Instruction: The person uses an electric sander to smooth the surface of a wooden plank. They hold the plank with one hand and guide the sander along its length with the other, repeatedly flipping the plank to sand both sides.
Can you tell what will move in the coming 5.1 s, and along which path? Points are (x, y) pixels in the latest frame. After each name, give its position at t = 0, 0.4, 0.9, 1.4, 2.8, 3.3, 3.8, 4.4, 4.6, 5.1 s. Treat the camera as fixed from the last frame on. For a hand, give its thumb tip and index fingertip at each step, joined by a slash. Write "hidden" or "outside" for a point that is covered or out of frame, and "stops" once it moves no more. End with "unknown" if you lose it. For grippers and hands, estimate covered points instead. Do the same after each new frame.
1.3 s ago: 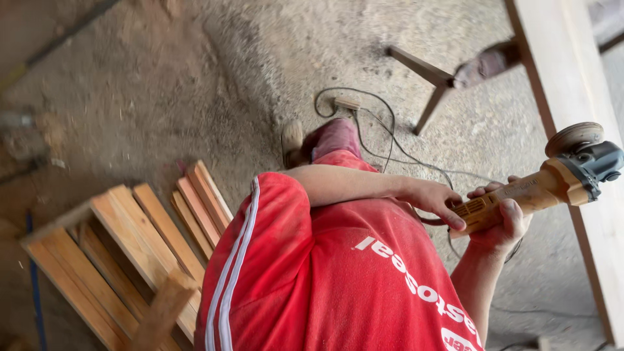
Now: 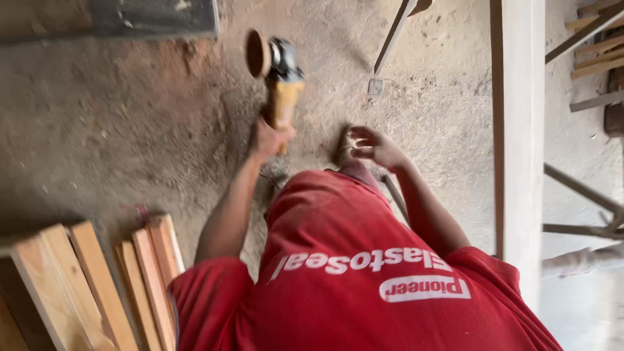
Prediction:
yellow electric disc sander: (281, 90) (199, 70) outside outside outside outside hidden hidden hidden hidden
long pale wooden plank: (519, 156) (519, 156) (519, 156) (519, 156) (469, 117) (459, 89) (465, 62) (475, 16) (477, 35) (450, 23)
left hand: (295, 139)/(290, 122) (208, 129)/(188, 116) (256, 19)/outside outside (480, 67)/(515, 71) (510, 29)/(517, 30) unknown
right hand: (355, 151)/(353, 127) (410, 172)/(416, 165) (403, 191)/(401, 187) (398, 218)/(397, 215) (473, 171)/(500, 150) (481, 143)/(502, 128) (422, 109)/(439, 116) (435, 121)/(425, 142) (447, 141)/(428, 159) (446, 122)/(432, 129)

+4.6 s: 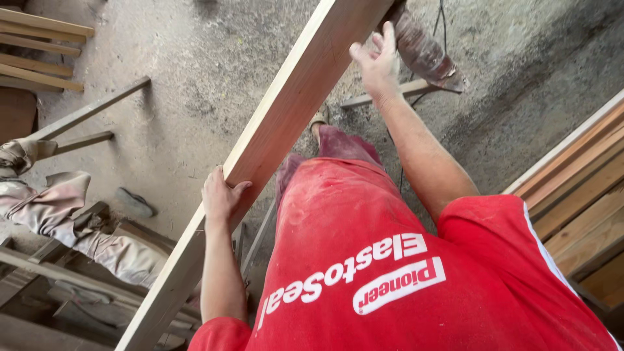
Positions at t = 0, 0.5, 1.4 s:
long pale wooden plank: (265, 141) (299, 183) (326, 148)
left hand: (248, 180)/(226, 167) (282, 216)/(267, 189) (267, 201)/(265, 204)
right hand: (356, 46)/(392, 20) (334, 59)/(351, 52) (332, 134)/(327, 127)

